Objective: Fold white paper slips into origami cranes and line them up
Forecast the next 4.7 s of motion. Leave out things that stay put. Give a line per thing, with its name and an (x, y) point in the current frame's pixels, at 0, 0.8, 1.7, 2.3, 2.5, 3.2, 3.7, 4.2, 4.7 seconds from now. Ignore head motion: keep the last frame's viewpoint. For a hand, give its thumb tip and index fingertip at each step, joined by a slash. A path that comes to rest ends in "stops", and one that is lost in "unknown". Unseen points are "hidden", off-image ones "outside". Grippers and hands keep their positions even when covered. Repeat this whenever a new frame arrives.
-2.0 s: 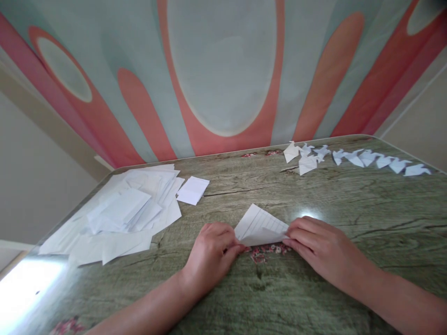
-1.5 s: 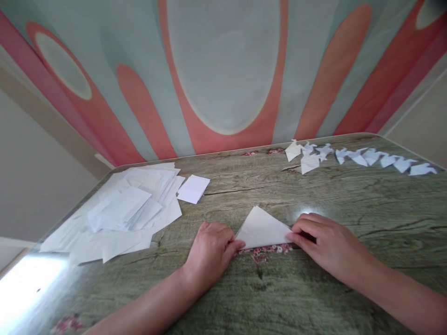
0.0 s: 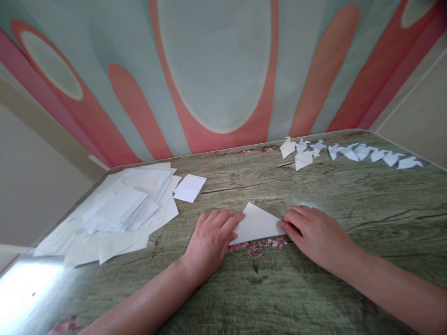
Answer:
white lined paper slip: (256, 225) (256, 224) (262, 224) (267, 233) (263, 233) (259, 231) (256, 225) stops
left hand: (238, 235)/(244, 227) (236, 258)/(251, 243) (232, 237)/(243, 218) (226, 233)/(239, 231) (231, 236)/(243, 237) (231, 240)/(241, 240) (234, 242)/(240, 242) (233, 234)/(227, 243) (233, 233)/(226, 243)
right hand: (284, 221)/(290, 230) (292, 248)/(274, 236) (285, 230)/(279, 206) (280, 254)/(276, 211) (280, 270)/(265, 230) (277, 266)/(262, 235) (287, 235)/(282, 239) (282, 226)/(289, 234) (280, 225)/(290, 231)

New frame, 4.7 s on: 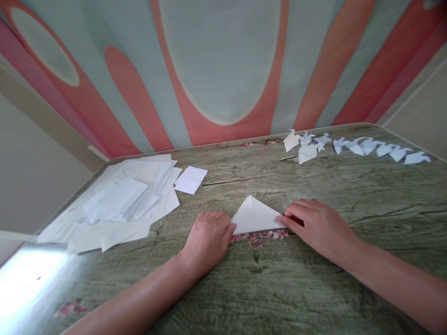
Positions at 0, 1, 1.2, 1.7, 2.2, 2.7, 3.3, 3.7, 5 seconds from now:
white lined paper slip: (254, 218) (255, 216) (252, 211) (254, 217) (253, 220) (261, 226) (268, 215) (269, 205) (272, 218)
left hand: (233, 225)/(227, 234) (234, 233)/(250, 221) (241, 242)/(254, 226) (245, 284)/(242, 229) (222, 284)/(224, 235) (250, 229)/(247, 217) (251, 228)/(249, 197) (246, 213)/(243, 218) (260, 219)/(251, 216)
right hand: (280, 217)/(290, 223) (279, 217)/(285, 217) (268, 253)/(258, 227) (279, 256)/(273, 231) (313, 240)/(293, 230) (281, 231)/(276, 205) (287, 222)/(277, 198) (288, 216)/(292, 221) (285, 220)/(291, 228)

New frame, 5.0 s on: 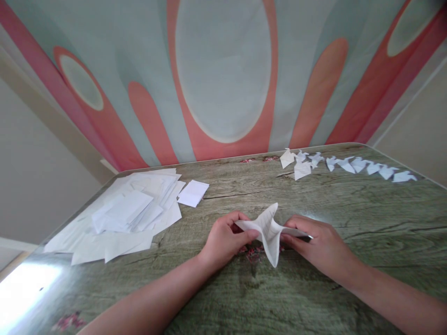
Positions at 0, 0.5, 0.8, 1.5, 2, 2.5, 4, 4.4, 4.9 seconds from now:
white lined paper slip: (269, 232) (271, 236) (269, 239) (266, 227) (268, 222) (269, 216) (269, 242) (270, 236) (268, 225)
left hand: (258, 233)/(250, 229) (254, 244)/(264, 227) (251, 251)/(264, 237) (249, 240)/(255, 227) (254, 238)/(255, 237) (253, 229)/(253, 230) (247, 238)/(260, 237) (246, 230)/(256, 229) (238, 228)/(248, 226)
right hand: (281, 234)/(287, 243) (283, 232)/(288, 239) (285, 233)/(284, 235) (283, 237)/(277, 229) (284, 237)/(282, 235) (288, 232)/(281, 229) (290, 237)/(272, 236) (290, 233)/(277, 231) (291, 239)/(278, 227)

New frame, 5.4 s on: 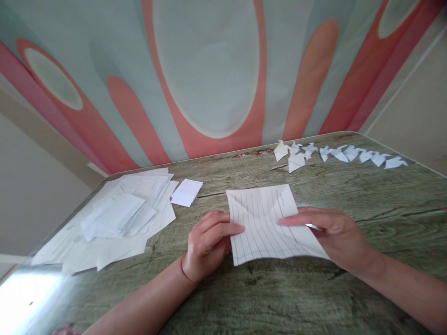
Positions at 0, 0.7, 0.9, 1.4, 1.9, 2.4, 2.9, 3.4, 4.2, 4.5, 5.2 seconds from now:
white lined paper slip: (266, 226) (268, 229) (268, 225) (263, 213) (261, 210) (264, 212) (263, 214) (263, 215) (267, 216) (262, 212) (262, 210)
left hand: (237, 233)/(246, 230) (248, 238)/(252, 235) (249, 241)/(250, 239) (251, 228)/(247, 229) (252, 229)/(249, 228) (259, 230)/(252, 211) (263, 230)/(261, 228) (266, 232)/(264, 231) (264, 229)/(261, 232) (256, 227)/(252, 224) (255, 227)/(253, 228)
right hand: (293, 230)/(282, 225) (284, 248)/(272, 236) (283, 247)/(273, 236) (280, 227)/(273, 224) (279, 218)/(278, 204) (276, 223)/(273, 223) (273, 227)/(276, 235) (271, 229)/(278, 236) (271, 227)/(277, 237) (275, 222)/(281, 231) (278, 221)/(283, 228)

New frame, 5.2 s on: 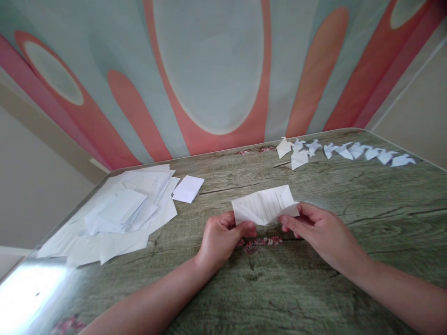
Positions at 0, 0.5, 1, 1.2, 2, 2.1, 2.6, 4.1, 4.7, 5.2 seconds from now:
white lined paper slip: (264, 207) (267, 210) (266, 209) (270, 221) (266, 226) (268, 228) (264, 208) (266, 217) (263, 218) (264, 212)
left hand: (256, 224)/(254, 225) (262, 224)/(255, 226) (261, 226)/(257, 228) (257, 233)/(255, 235) (261, 238)/(258, 244) (261, 239)/(259, 245) (251, 220)/(250, 219) (264, 228)/(260, 229) (271, 233)/(263, 226) (271, 230)/(265, 234)
right hand: (280, 219)/(284, 225) (276, 224)/(279, 225) (282, 216)/(282, 206) (283, 229)/(281, 207) (276, 246)/(271, 243) (276, 249)/(271, 245) (278, 221)/(272, 216) (277, 221)/(278, 226) (269, 231)/(274, 237) (269, 228)/(276, 240)

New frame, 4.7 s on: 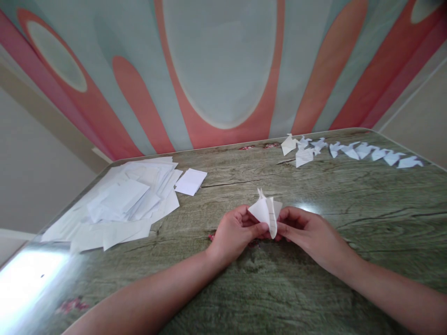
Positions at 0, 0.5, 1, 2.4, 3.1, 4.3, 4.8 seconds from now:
white lined paper slip: (266, 212) (267, 206) (267, 205) (268, 226) (268, 227) (269, 231) (270, 233)
left hand: (274, 226)/(265, 220) (274, 224)/(267, 228) (274, 224)/(271, 230) (268, 233)/(260, 237) (268, 221)/(266, 234) stops

